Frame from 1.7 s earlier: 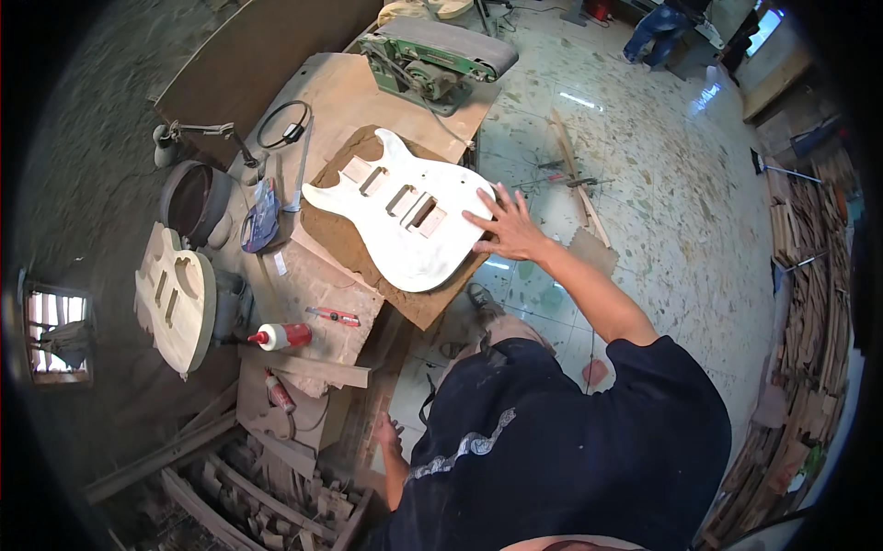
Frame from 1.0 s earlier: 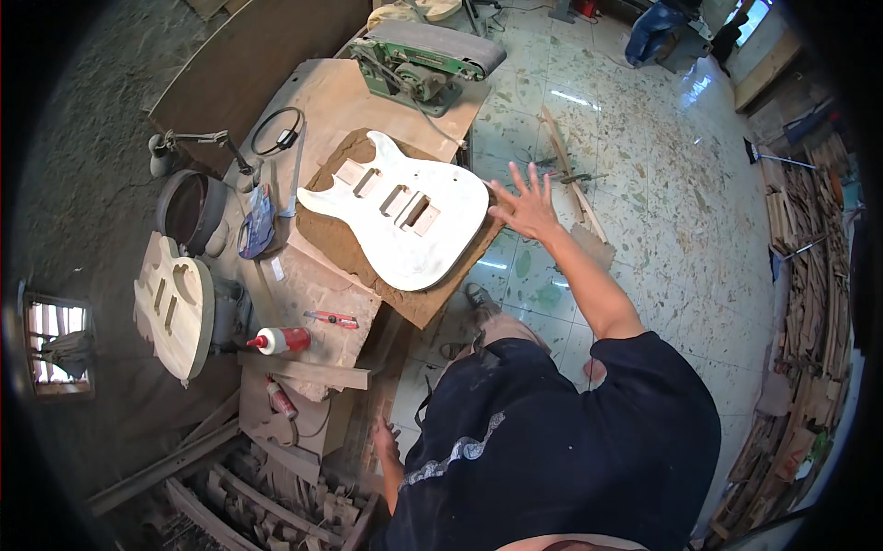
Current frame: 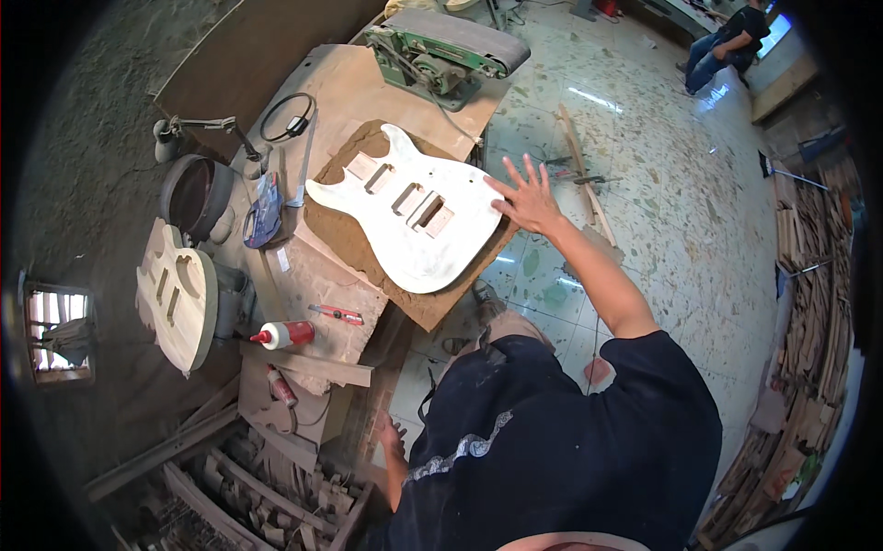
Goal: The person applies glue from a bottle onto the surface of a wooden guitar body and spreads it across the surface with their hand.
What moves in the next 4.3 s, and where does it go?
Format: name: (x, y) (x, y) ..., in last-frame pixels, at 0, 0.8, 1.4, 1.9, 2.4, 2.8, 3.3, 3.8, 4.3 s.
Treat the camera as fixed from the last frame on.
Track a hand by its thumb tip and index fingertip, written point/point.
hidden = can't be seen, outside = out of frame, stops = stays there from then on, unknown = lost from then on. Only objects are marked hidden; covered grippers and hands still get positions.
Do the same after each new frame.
left hand: (384, 410)/(387, 416) (389, 406)/(393, 412) (396, 407)/(401, 415) (395, 403)/(400, 411) (397, 407)/(401, 414) (403, 410)/(408, 418) (400, 407)/(404, 416) (394, 405)/(398, 411) (405, 414)/(412, 422)

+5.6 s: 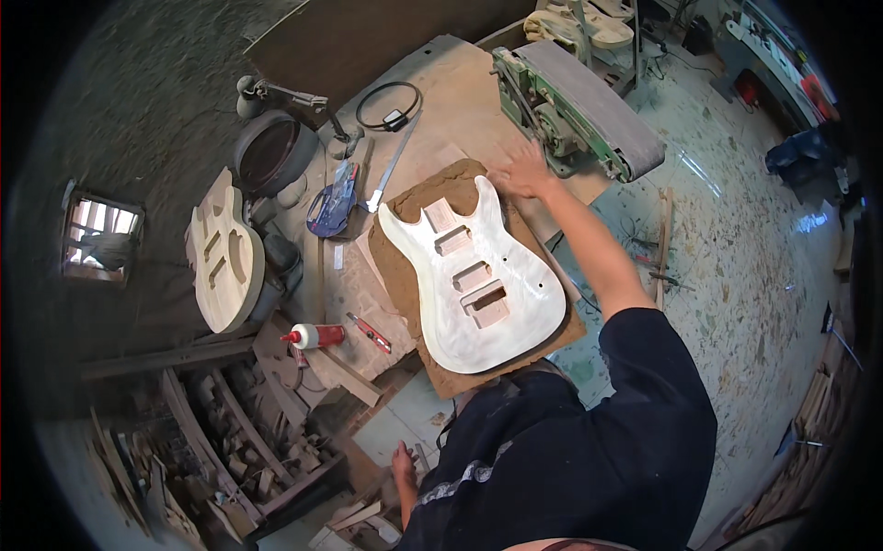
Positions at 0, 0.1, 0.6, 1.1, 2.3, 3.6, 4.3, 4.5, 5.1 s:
left hand: (399, 438)/(406, 444) (402, 444)/(408, 449) (401, 421)/(406, 428) (407, 425)/(410, 429) (405, 389)/(407, 396) (443, 408)/(440, 407) (421, 404)/(421, 404) (415, 396)/(416, 395) (421, 413)/(418, 414)
right hand: (487, 181)/(483, 163) (493, 172)/(491, 153) (488, 262)/(492, 226) (445, 282)/(452, 244) (561, 330)/(589, 301) (593, 362)/(597, 327) (551, 370)/(552, 346) (550, 373)/(553, 347) (529, 377)/(547, 342)

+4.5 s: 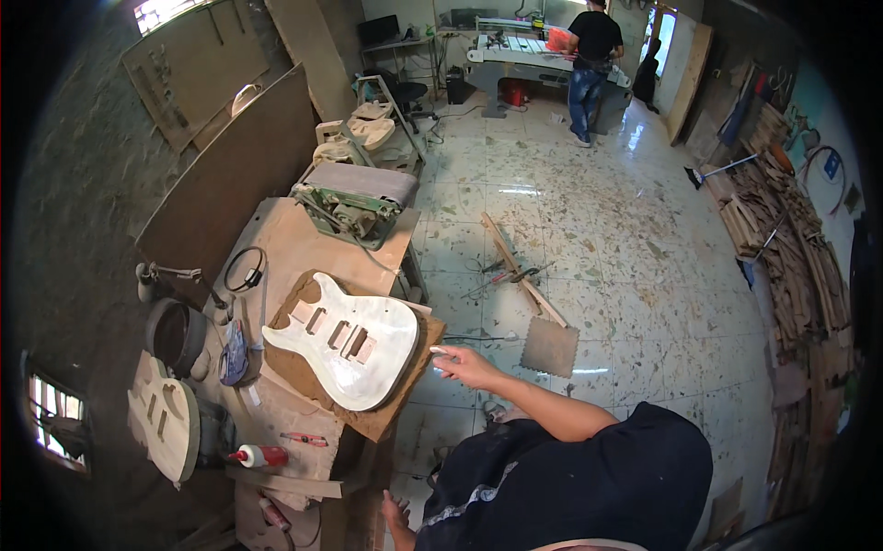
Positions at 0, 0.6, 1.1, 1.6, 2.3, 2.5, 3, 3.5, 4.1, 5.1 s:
left hand: (385, 489)/(389, 492) (400, 500)/(403, 507) (401, 512)/(407, 519) (403, 513)/(411, 520) (398, 509)/(404, 515) (395, 507)/(400, 512) (394, 509)/(400, 515) (395, 507)/(401, 513) (391, 513)/(397, 519) (396, 504)/(398, 512)
right hand: (434, 361)/(431, 350) (421, 376)/(418, 345) (397, 369)/(390, 337) unknown

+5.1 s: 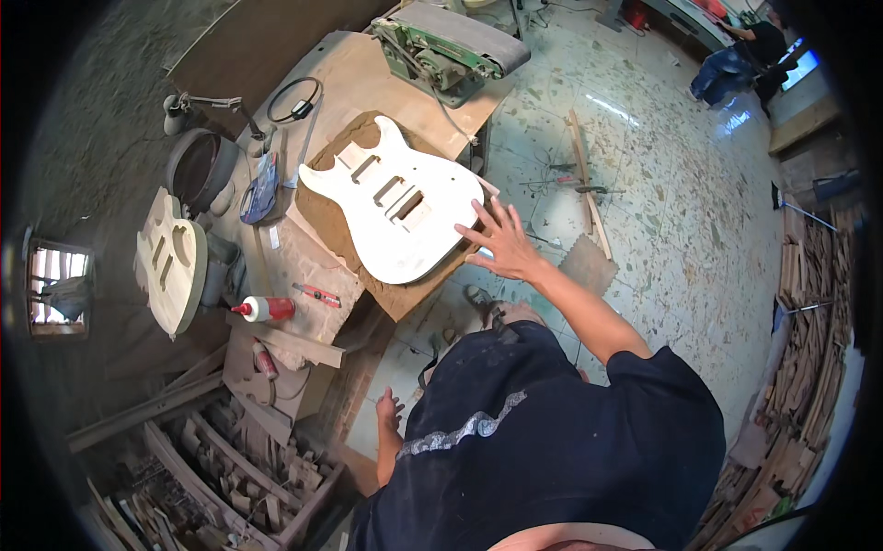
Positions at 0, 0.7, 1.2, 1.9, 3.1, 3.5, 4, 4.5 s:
left hand: (388, 382)/(387, 388) (383, 394)/(386, 402) (386, 388)/(390, 395) (404, 401)/(409, 407) (416, 404)/(421, 411) (405, 398)/(408, 404) (424, 409)/(430, 416) (416, 406)/(420, 413)
right hand: (466, 260)/(457, 228) (475, 185)/(466, 158) (475, 223)/(456, 204) (473, 230)/(445, 209) (471, 215)/(446, 202) (442, 172)/(426, 160) (469, 224)/(439, 215) (423, 177)/(402, 170)

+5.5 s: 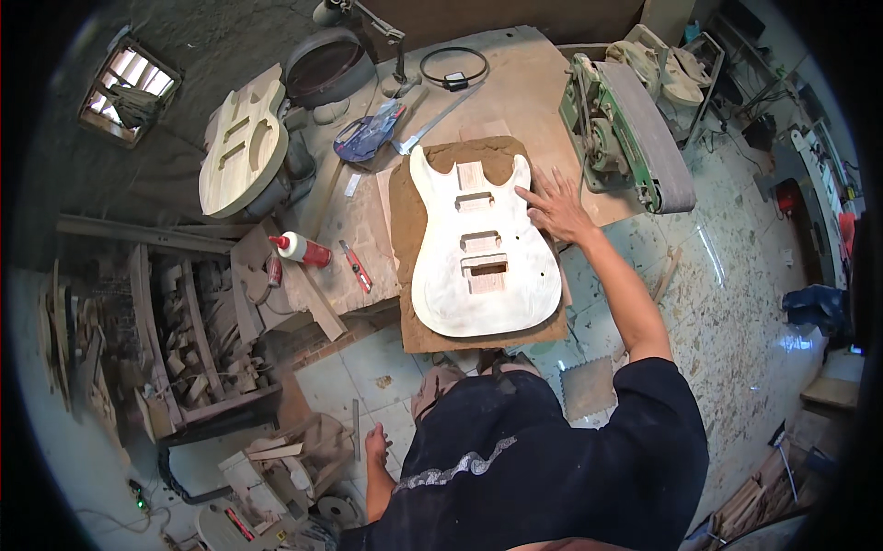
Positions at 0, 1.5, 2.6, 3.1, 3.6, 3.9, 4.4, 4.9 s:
left hand: (377, 421)/(378, 427) (366, 435)/(370, 440) (381, 445)/(385, 450) (369, 422)/(371, 426) (383, 443)/(388, 448) (376, 429)/(379, 434) (372, 416)/(374, 421) (358, 392)/(359, 395)
right hand: (525, 217)/(515, 193) (463, 203)/(461, 177) (458, 220)/(456, 189) (467, 213)/(470, 186) (480, 204)/(499, 169) (464, 206)/(494, 174) (485, 253)/(502, 217) (529, 292)/(553, 262)

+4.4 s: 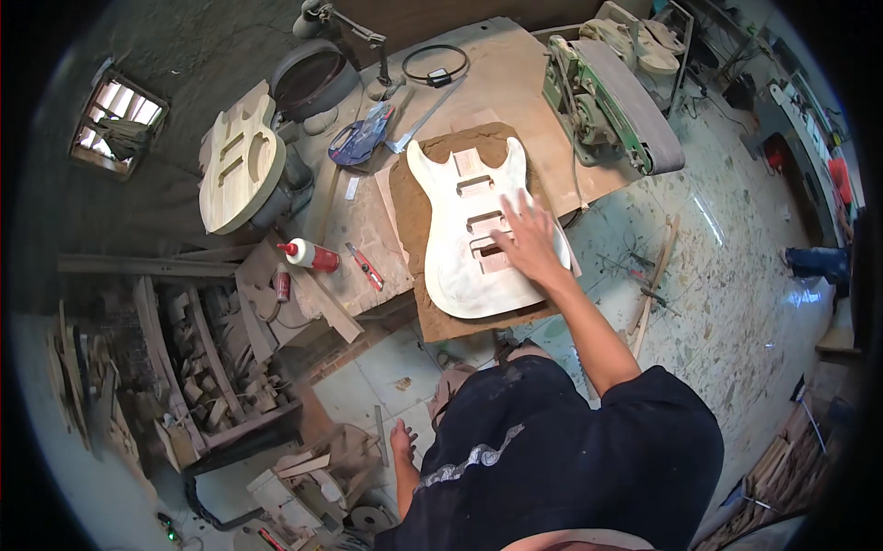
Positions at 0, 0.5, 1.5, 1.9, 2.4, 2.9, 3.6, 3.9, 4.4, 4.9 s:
left hand: (398, 417)/(400, 422) (381, 394)/(382, 399) (363, 390)/(366, 393) (368, 400)/(373, 403) (367, 388)/(369, 391) (373, 398)/(377, 401) (374, 395)/(375, 399) (368, 390)/(371, 394) (372, 396)/(376, 399) (372, 386)/(374, 389)
right hand: (491, 234)/(503, 198) (539, 265)/(558, 234) (505, 285)/(519, 256) (468, 294)/(487, 260) (473, 281)/(479, 249) (464, 318)/(463, 282) (443, 319)/(448, 286) (481, 303)/(498, 272) (430, 328)/(437, 294) unknown

